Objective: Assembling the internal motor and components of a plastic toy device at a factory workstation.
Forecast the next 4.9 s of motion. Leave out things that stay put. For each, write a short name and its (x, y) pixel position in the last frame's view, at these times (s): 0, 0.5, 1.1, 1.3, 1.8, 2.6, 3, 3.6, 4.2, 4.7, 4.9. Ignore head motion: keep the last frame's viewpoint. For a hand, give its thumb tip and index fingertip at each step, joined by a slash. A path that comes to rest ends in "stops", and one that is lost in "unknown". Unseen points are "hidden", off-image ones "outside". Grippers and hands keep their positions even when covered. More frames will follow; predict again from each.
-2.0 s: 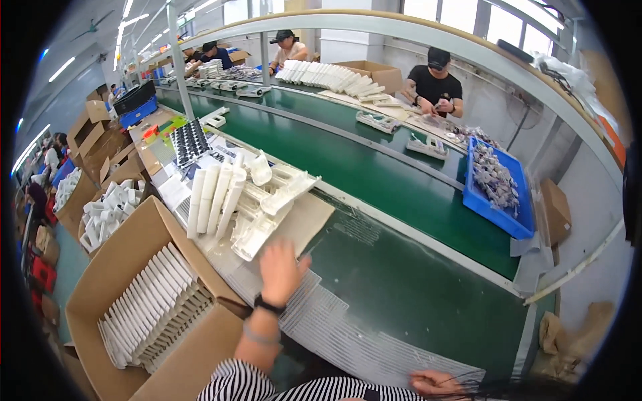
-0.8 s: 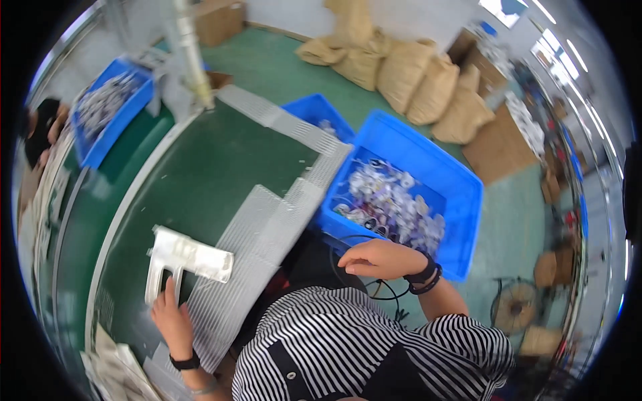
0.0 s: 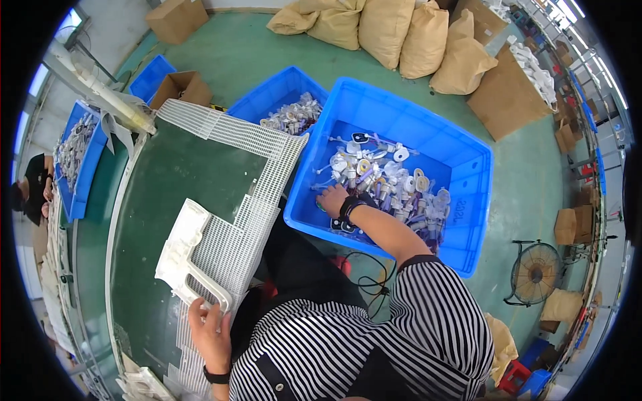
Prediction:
white plastic toy gun shell half: (184, 257) (185, 263) (180, 267) (160, 325) stops
wired motor assembly with circuit board, battery and nozzle: hidden (332, 186) (376, 125) (250, 201) (143, 298) (126, 280) (128, 297) (156, 300) (163, 314) (164, 309) (163, 304)
left hand: (224, 319)/(215, 307) (233, 316)/(223, 306) (229, 315)/(219, 304) (187, 316)/(175, 295) (104, 273)/(115, 238) (84, 308)/(88, 275) (80, 319)/(79, 277) (98, 311)/(100, 279) (100, 305)/(103, 268) (107, 310)/(106, 278) (104, 309)/(103, 275)
right hand: (323, 206)/(318, 201) (327, 192)/(330, 184) (394, 43)/(387, 25) (200, 120)/(190, 86) (90, 266)/(84, 255) (138, 274)/(125, 255) (137, 295)/(134, 280) (165, 309)/(163, 289) (174, 327)/(180, 325) (178, 322)/(179, 314) (182, 316)/(177, 307)

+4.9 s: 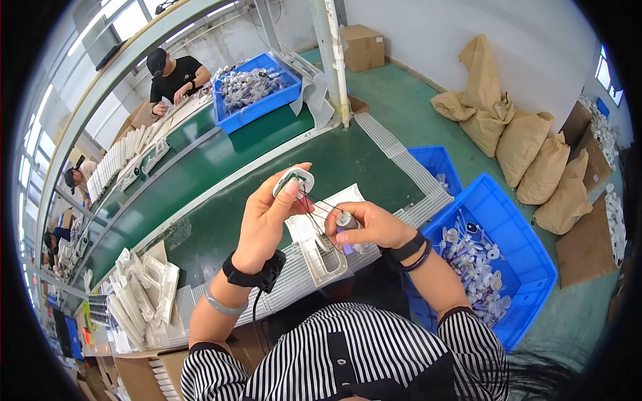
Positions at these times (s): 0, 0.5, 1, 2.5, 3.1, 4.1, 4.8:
wired motor assembly with circuit board, battery and nozzle: (339, 220) (342, 226) (347, 224) (339, 249) (356, 238) (371, 214) (331, 201)
left hand: (295, 182)/(307, 167) (300, 186)/(310, 179) (306, 186)/(318, 180) (327, 197)/(341, 190) (313, 208)/(324, 193) (321, 201)/(333, 200) (294, 226)/(304, 224)
right hand: (336, 239)/(331, 233) (337, 257)/(334, 241) (342, 254)/(340, 242) (330, 271)/(311, 236) (369, 256)/(354, 234) (375, 238)/(368, 213) (334, 209)/(332, 200)

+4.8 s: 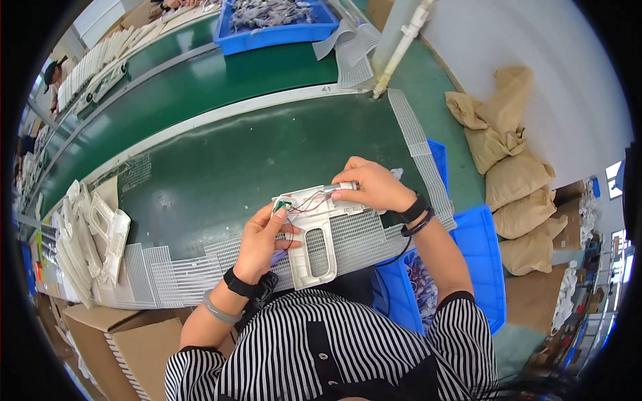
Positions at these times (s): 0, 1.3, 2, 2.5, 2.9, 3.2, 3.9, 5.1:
wired motor assembly with circuit board, battery and nozzle: (336, 188) (321, 204) (325, 202) (324, 203) (325, 199) (311, 205) stops
left hand: (283, 208)/(293, 206) (276, 223)/(270, 207) (282, 219)/(274, 205) (278, 221)/(268, 210) (276, 221)/(264, 216) (273, 222)/(261, 219) (272, 215)/(264, 186) (309, 258)/(305, 248)
right hand: (337, 200)/(335, 185) (331, 222)/(332, 197) (374, 196)/(370, 189) (366, 232)/(364, 212) (346, 206)/(341, 187) (333, 213)/(326, 193) (331, 221)/(334, 201) (333, 215)/(333, 199)

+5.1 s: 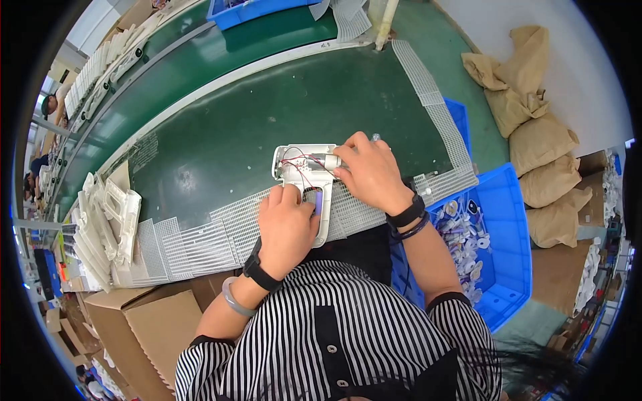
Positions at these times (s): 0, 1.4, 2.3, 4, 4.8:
white plastic toy gun shell half: (309, 176) (306, 192) (309, 193) (330, 177) (330, 177)
wired motor assembly with circuit board, battery and nozzle: (316, 161) (292, 165) (294, 165) (332, 165) (356, 168)
left hand: (315, 219)/(310, 207) (297, 224)/(292, 200) (293, 230)/(293, 196) (294, 203)/(297, 171) (337, 182)/(352, 153)
right hand: (339, 171)/(339, 155) (306, 186)/(307, 180) (303, 179)/(308, 175) (411, 223)/(412, 213) (379, 197)/(380, 196)

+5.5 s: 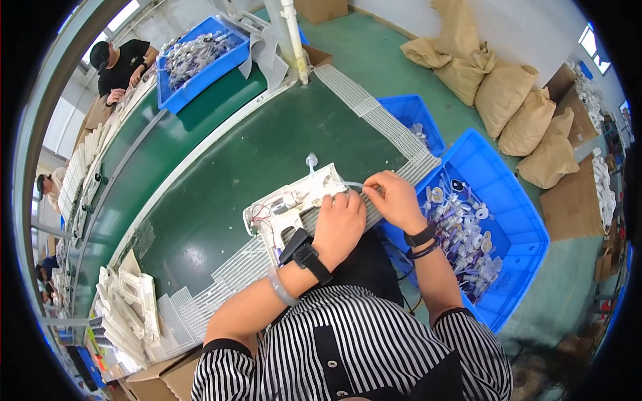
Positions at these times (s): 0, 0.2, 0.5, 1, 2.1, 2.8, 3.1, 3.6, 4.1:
white plastic toy gun shell half: (289, 208) (289, 208) (289, 208) (289, 208) (289, 208) (289, 208) (289, 208) (289, 208) (293, 221)
wired motor assembly with circuit board, battery and nozzle: (291, 198) (290, 200) (288, 199) (299, 200) (300, 198) (289, 201) (282, 203) (301, 199) (321, 198)
left hand: (352, 216)/(355, 202) (353, 219)/(359, 202) (347, 223)/(353, 205) (302, 225)/(304, 165) (344, 242)/(341, 197) (285, 194)/(282, 202) (261, 182)/(258, 163) (319, 167)/(325, 155) (329, 183)/(330, 175)
right hand: (366, 192)/(368, 189) (364, 195)/(367, 191) (362, 198)/(366, 194) (336, 242)/(335, 229) (340, 227)/(335, 202) (306, 274)/(285, 260) (315, 236)/(308, 212) (337, 204)/(344, 166) (345, 198)/(340, 155)

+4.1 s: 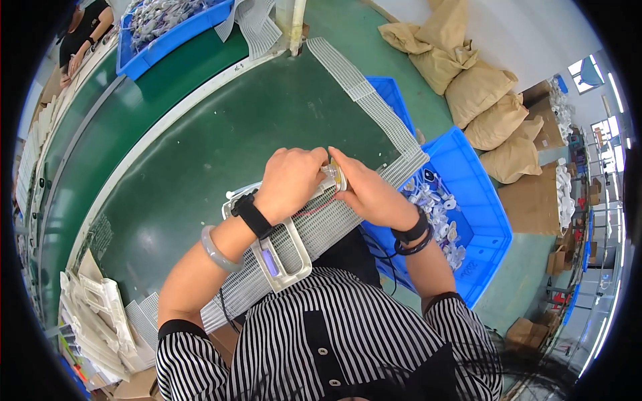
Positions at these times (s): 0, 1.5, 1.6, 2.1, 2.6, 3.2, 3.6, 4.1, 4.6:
white plastic toy gun shell half: (286, 223) (288, 216) (288, 216) (289, 219) (300, 207) (278, 214) (281, 212) stops
wired motor assembly with circuit board, battery and nozzle: (313, 192) (277, 195) (277, 196) (275, 197) (297, 184) (263, 199) stops
left hand: (319, 174)/(320, 165) (317, 169)/(314, 165) (316, 169)/(313, 166) (317, 167)/(313, 166) (297, 195)/(301, 175) (270, 228)/(261, 209) (269, 226)/(266, 213) (267, 223)/(263, 217) (279, 237)/(268, 215)
right hand: (338, 193)/(337, 145) (337, 179)/(321, 149) (337, 180)/(321, 148) (333, 172)/(322, 147) (335, 178)/(327, 148) (331, 182)/(331, 175) (330, 183)/(331, 179) (325, 183)/(328, 179) (321, 181)/(321, 174)

